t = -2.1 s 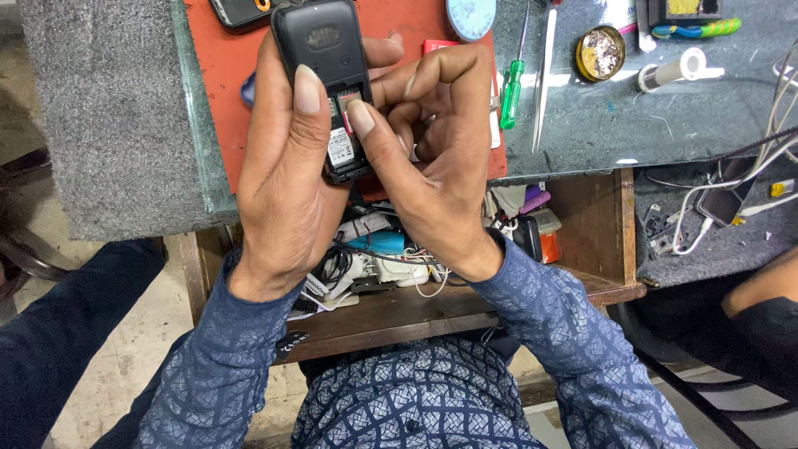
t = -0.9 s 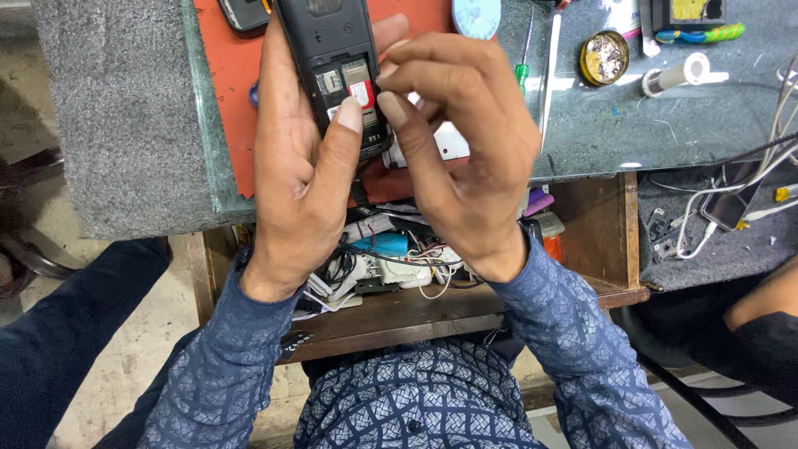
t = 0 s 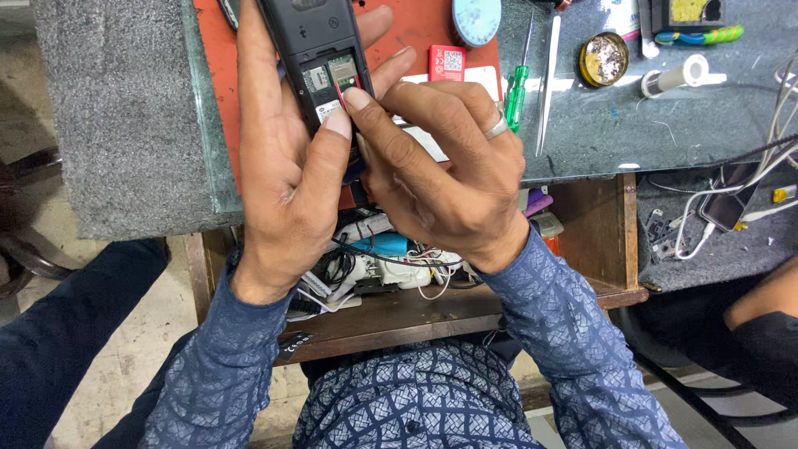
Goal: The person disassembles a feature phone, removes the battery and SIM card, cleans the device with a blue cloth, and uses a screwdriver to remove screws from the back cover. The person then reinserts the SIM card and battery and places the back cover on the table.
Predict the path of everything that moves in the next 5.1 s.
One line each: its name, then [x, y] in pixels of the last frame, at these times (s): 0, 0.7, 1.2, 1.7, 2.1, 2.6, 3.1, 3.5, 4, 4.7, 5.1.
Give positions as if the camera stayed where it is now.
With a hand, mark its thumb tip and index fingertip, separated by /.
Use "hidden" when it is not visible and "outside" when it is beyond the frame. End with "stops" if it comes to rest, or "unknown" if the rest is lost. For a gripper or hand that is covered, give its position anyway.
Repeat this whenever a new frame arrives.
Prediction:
black feature phone: [322, 65] [335, 70] [139, 40] [170, 37] [171, 34] [174, 29] [177, 29] [185, 29] [185, 33] [193, 34] [202, 32]
red SIM card adapter: [349, 95] [358, 105] [173, 49] [206, 49] [211, 51] [216, 47] [220, 50] [224, 53] [228, 56] [227, 59] [230, 52]
small white nano SIM card: hidden [369, 96] hidden hidden hidden hidden hidden hidden [417, 147] [417, 147] hidden
left hand: [335, 105]/[251, 2] [345, 114]/outside [150, 55]/outside [189, 62]/outside [199, 66]/outside [204, 62]/outside [209, 63]/outside [216, 64]/outside [214, 64]/outside [199, 61]/outside [167, 66]/outside
right hand: [386, 132]/[350, 88] [392, 94]/[396, 80] [370, 107]/[368, 96] [436, 153]/[428, 137] [432, 181]/[421, 144] [423, 178]/[417, 141] [428, 180]/[417, 141] [425, 173]/[417, 140] [421, 182]/[415, 149] [429, 179]/[431, 141] [407, 200]/[417, 141]

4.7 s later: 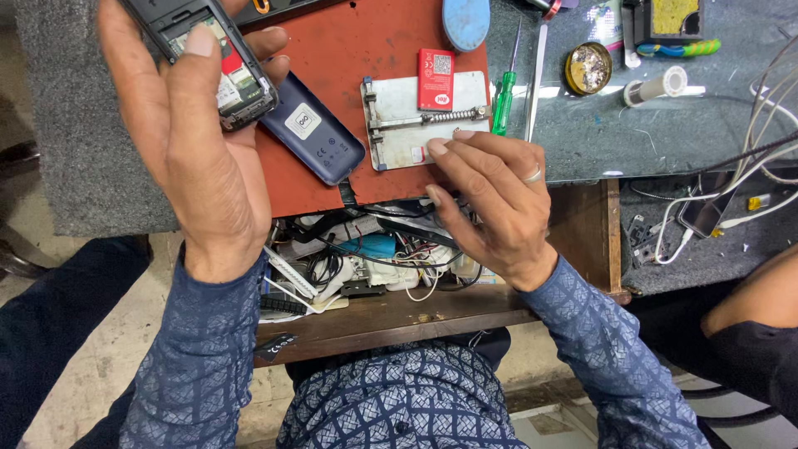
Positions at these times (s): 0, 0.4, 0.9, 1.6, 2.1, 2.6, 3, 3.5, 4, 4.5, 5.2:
black feature phone: [196, 32] [205, 31] [214, 28] [286, 55] [346, 79] [365, 87] [366, 86] [368, 85] [380, 87] [415, 117] [417, 121]
red SIM card adapter: [229, 59] [233, 52] [244, 54] [312, 81] [372, 124] [388, 123] [390, 125] [392, 124] [397, 123] [417, 143] [424, 153]
small white nano SIM card: [418, 153] hidden hidden hidden [376, 128] [384, 119] [388, 119] [388, 119] [394, 119] [413, 141] [419, 149]
left hand: [202, 60]/outside [171, 65]/outside [132, 51]/outside [309, 87]/outside [354, 159]/outside [374, 169]/[318, 20] [377, 166]/[323, 22] [381, 164]/[321, 20] [385, 162]/[338, 19] [397, 163]/[397, 45] [418, 156]/[392, 28]
right hand: [429, 183]/[432, 145] [406, 204]/[418, 145] [418, 200]/[415, 168] [448, 166]/[446, 155] [408, 164]/[388, 134] [425, 161]/[403, 128] [430, 165]/[407, 125] [423, 162]/[405, 123] [420, 157]/[414, 124] [408, 150]/[484, 56] [460, 120]/[471, 53]

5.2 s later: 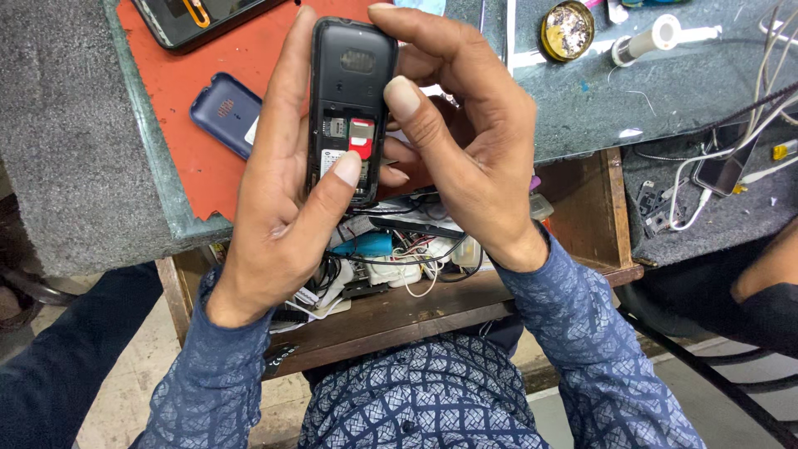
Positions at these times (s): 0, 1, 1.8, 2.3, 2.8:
black feature phone: [350, 112] [156, 64] [117, 193] [269, 356] [192, 225]
red SIM card adapter: [360, 146] [185, 74] hidden hidden hidden
small white nano SIM card: [359, 142] [179, 66] hidden hidden hidden
wooden drawer full of cables: [400, 274] [400, 274] [400, 274] [399, 255] [407, 217]
left hand: [354, 150]/[300, 17] [163, 109]/[110, 22] [139, 222]/[149, 162] [281, 331]/[240, 316] [225, 216]/[168, 196]
right hand: [398, 105]/[401, 31] [440, 52]/[429, 24] [389, 262]/[403, 212] [539, 239]/[537, 248] [538, 192]/[544, 206]

